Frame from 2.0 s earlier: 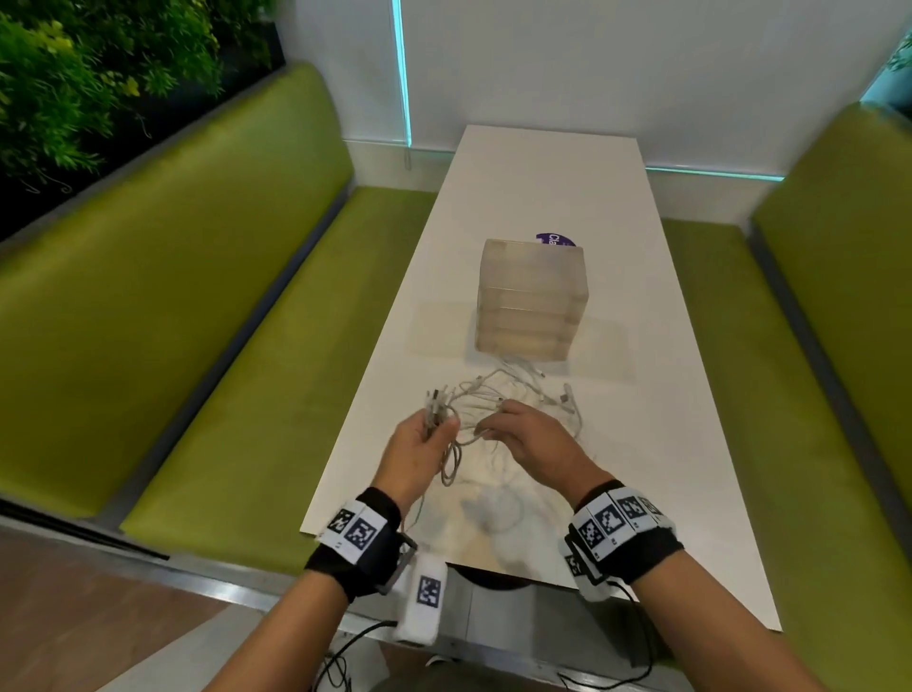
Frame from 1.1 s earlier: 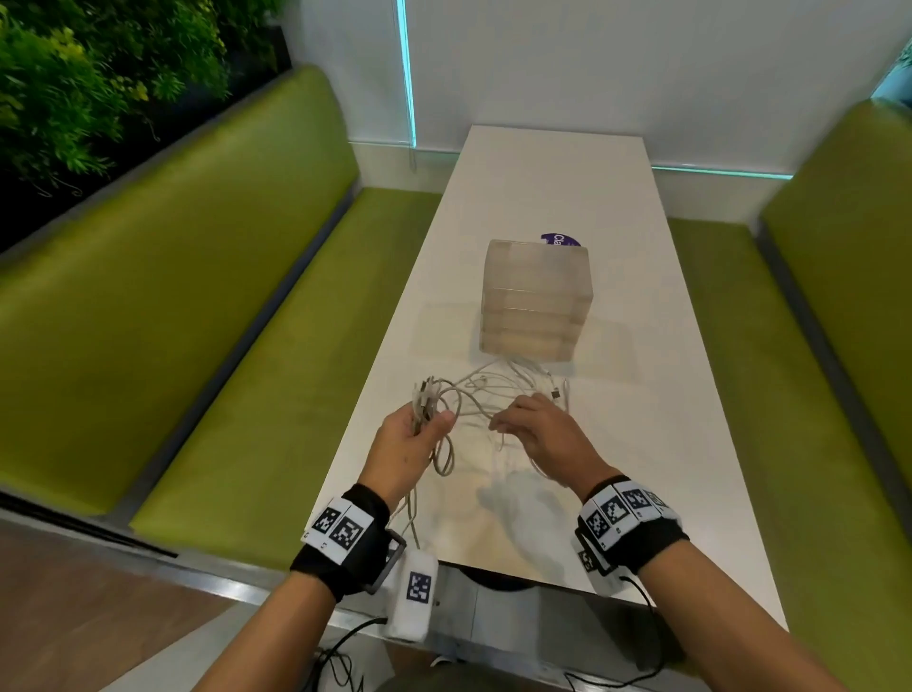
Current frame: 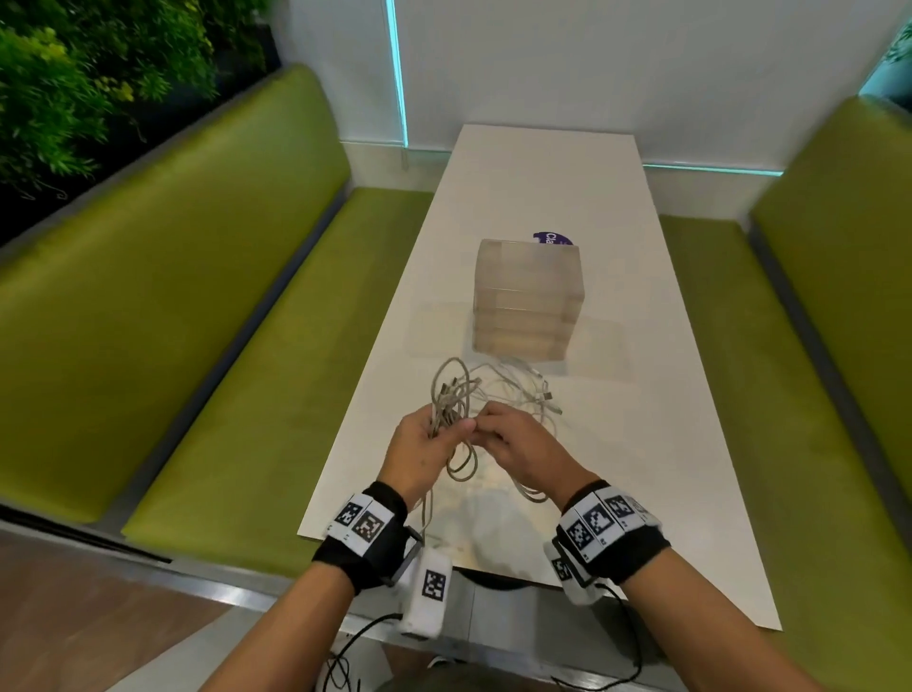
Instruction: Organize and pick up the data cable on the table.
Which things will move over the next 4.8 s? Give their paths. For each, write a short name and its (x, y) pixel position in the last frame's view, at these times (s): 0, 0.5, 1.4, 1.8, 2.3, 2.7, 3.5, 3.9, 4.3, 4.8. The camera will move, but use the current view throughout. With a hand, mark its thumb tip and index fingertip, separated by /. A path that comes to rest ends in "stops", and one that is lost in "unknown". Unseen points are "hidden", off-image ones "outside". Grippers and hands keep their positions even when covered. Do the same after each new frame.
bundle of white data cables: (449, 407) (407, 386) (431, 442) (383, 413) (388, 415) (389, 414) (403, 407) (410, 404) (422, 397) (464, 379)
loose tangled white data cable: (517, 392) (498, 398) (503, 447) (503, 447) (503, 447) (503, 447) (503, 447) (520, 442) (542, 442) (546, 446)
left hand: (473, 420)/(470, 419) (424, 386)/(419, 392) (458, 460)/(458, 443) (400, 408)/(409, 419) (406, 407)/(416, 418) (406, 409)/(413, 424) (413, 403)/(423, 428) (422, 399)/(438, 425) (434, 392)/(457, 407) (476, 372)/(488, 376)
right hand: (468, 433)/(462, 437) (512, 445)/(503, 442) (473, 467)/(468, 447) (445, 574)/(438, 562) (436, 607)/(412, 602) (459, 611)/(437, 559) (577, 454)/(581, 447) (597, 370)/(598, 350) (592, 332)/(585, 322) (543, 346)/(541, 340)

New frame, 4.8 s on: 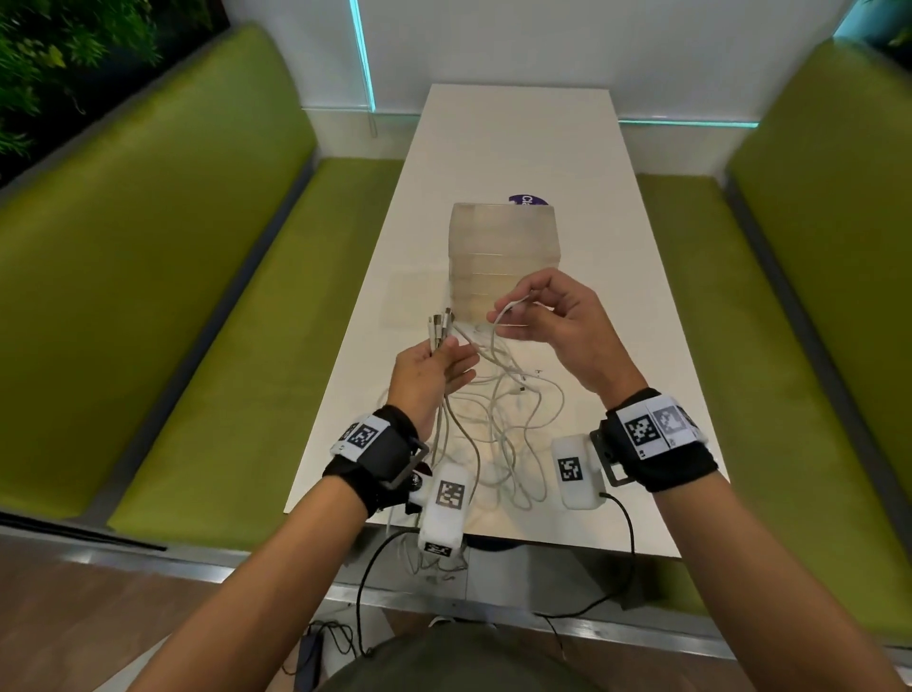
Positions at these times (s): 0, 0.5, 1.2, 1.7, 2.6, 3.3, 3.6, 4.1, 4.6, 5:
bundle of white data cables: (440, 347) (421, 342) (407, 333) (401, 333) (436, 355) (407, 351) (459, 360) (398, 326) (425, 353) (448, 361)
loose tangled white data cable: (510, 399) (490, 397) (476, 394) (469, 399) (465, 412) (489, 405) (485, 427) (502, 396) (493, 413) (491, 426)
left hand: (453, 338)/(465, 342) (432, 336)/(446, 345) (414, 330)/(430, 336) (405, 325)/(423, 333) (444, 350)/(454, 365) (418, 348)/(431, 367) (474, 362)/(475, 386) (417, 327)/(420, 344) (439, 356)/(439, 377) (459, 366)/(460, 382)
right hand: (517, 308)/(515, 301) (549, 291)/(543, 283) (478, 365)/(477, 330) (448, 379)/(444, 382) (463, 352)/(461, 366) (490, 360)/(479, 361) (477, 360)/(475, 367) (504, 358)/(504, 367) (491, 362)/(468, 348) (464, 356)/(471, 346)

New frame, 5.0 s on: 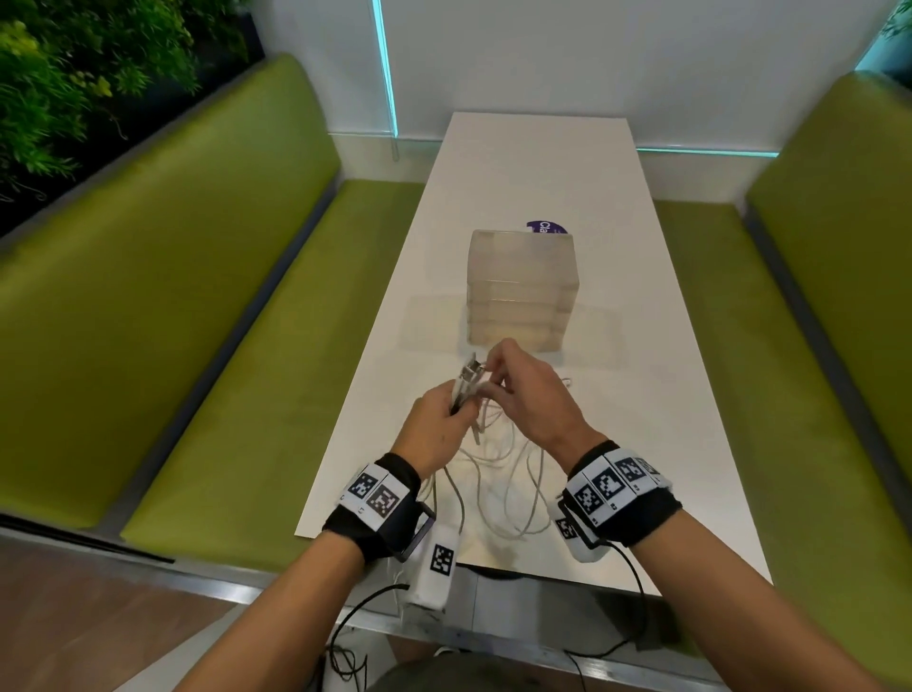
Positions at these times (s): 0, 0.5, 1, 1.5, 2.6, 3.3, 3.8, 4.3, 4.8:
bundle of white data cables: (465, 390) (416, 368) (464, 388) (444, 384) (443, 422) (374, 403) (389, 404) (387, 407) (394, 417)
loose tangled white data cable: (507, 459) (509, 435) (504, 462) (496, 459) (496, 470) (489, 439) stops
left hand: (476, 394)/(477, 411) (433, 370)/(419, 391) (491, 387)/(495, 403) (472, 374)/(473, 398) (474, 438)/(468, 437) (391, 397)/(396, 408) (408, 400)/(413, 414) (406, 402)/(416, 416) (413, 412)/(422, 427)
right hand: (481, 385)/(489, 375) (532, 393)/(511, 377) (484, 379)/(478, 327) (476, 384)/(461, 326) (465, 415)/(464, 392) (478, 588)/(464, 557) (474, 577)/(451, 521) (483, 493)/(468, 478) (508, 463)/(507, 453)

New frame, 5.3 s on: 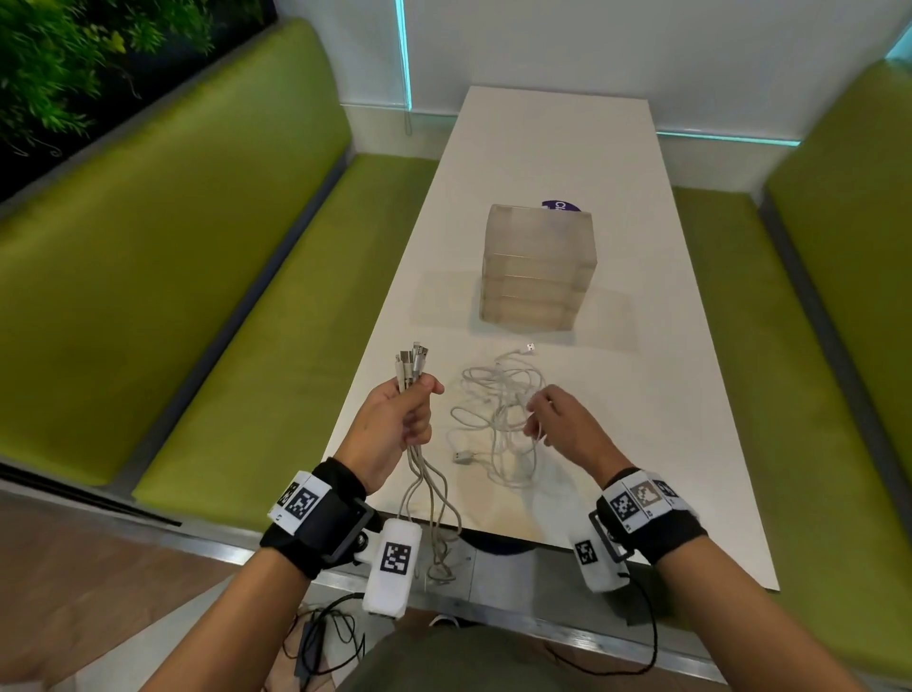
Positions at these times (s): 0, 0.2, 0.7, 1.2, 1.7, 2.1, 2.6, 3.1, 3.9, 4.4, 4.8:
bundle of white data cables: (409, 381) (415, 382) (412, 383) (426, 384) (425, 374) (453, 364) (434, 354) (410, 346) (382, 342) (369, 333) (332, 326)
loose tangled white data cable: (500, 407) (497, 402) (508, 412) (508, 412) (524, 406) (513, 412) (505, 441) (513, 439) (507, 418) (512, 436) (524, 418)
left hand: (428, 379)/(437, 394) (433, 379)/(443, 394) (430, 379)/(439, 395) (442, 383)/(450, 398) (438, 373)/(453, 381) (464, 355)/(483, 369) (452, 334)/(464, 352) (426, 328)/(430, 349) (419, 334)/(411, 344) (393, 315)/(405, 333) (354, 307)/(371, 325)
right hand: (535, 400)/(528, 412) (538, 373)/(533, 383) (571, 354)/(553, 337) (534, 414)/(551, 399) (569, 348)/(569, 344) (518, 351)/(513, 346) (505, 410)/(477, 414) (508, 427)/(467, 436) (536, 360)/(532, 385) (518, 378)/(514, 397) (542, 361)/(543, 369)

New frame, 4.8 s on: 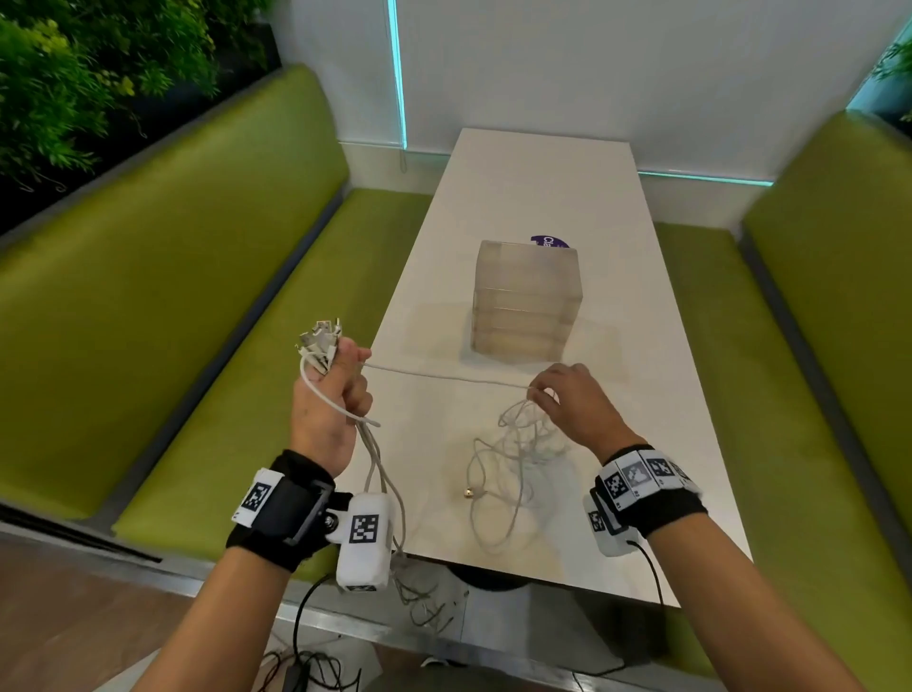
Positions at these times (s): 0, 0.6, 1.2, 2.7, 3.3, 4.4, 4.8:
bundle of white data cables: (325, 360) (462, 386) (374, 349) (421, 361) (474, 432) (408, 371) (419, 375)
loose tangled white data cable: (513, 449) (500, 454) (531, 459) (525, 458) (527, 478) (525, 446) (525, 446)
left hand: (346, 341)/(362, 358) (487, 379)/(492, 395) (395, 339)/(398, 360) (445, 350)/(452, 360) (478, 449)/(487, 466) (426, 374)/(429, 383) (432, 376)/(443, 389)
right hand: (531, 392)/(531, 399) (484, 371)/(480, 379) (532, 387)/(532, 389) (510, 400)/(515, 404) (497, 441)/(471, 409) (507, 652)/(463, 555) (468, 539)/(456, 473)

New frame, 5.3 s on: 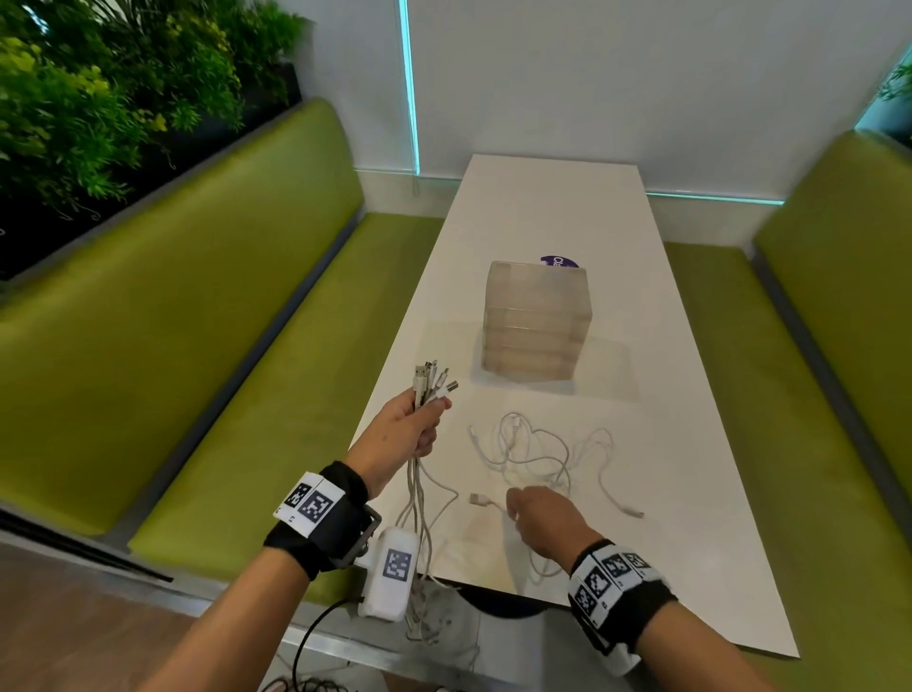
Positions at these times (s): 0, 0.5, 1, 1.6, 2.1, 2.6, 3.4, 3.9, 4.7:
bundle of white data cables: (426, 397) (434, 406) (440, 406) (377, 387) (446, 396) (430, 397) (427, 408) (419, 404) (414, 406)
loose tangled white data cable: (536, 459) (541, 471) (532, 460) (532, 453) (516, 467) (505, 445) (505, 445) (506, 444) (482, 464)
left hand: (439, 400)/(448, 409) (446, 401)/(464, 414) (451, 404)/(465, 409) (383, 382)/(397, 389) (470, 396)/(459, 413) (453, 405)/(443, 418) (457, 418)/(437, 429) (436, 390)/(429, 422) (430, 393)/(434, 410)
right hand: (523, 510)/(516, 504) (475, 446)/(466, 443) (467, 434)/(458, 442) (562, 394)/(550, 412) (478, 440)/(481, 446) (494, 440)/(500, 372) (490, 566)/(473, 550) (485, 476)/(485, 480) (469, 431)/(464, 426)

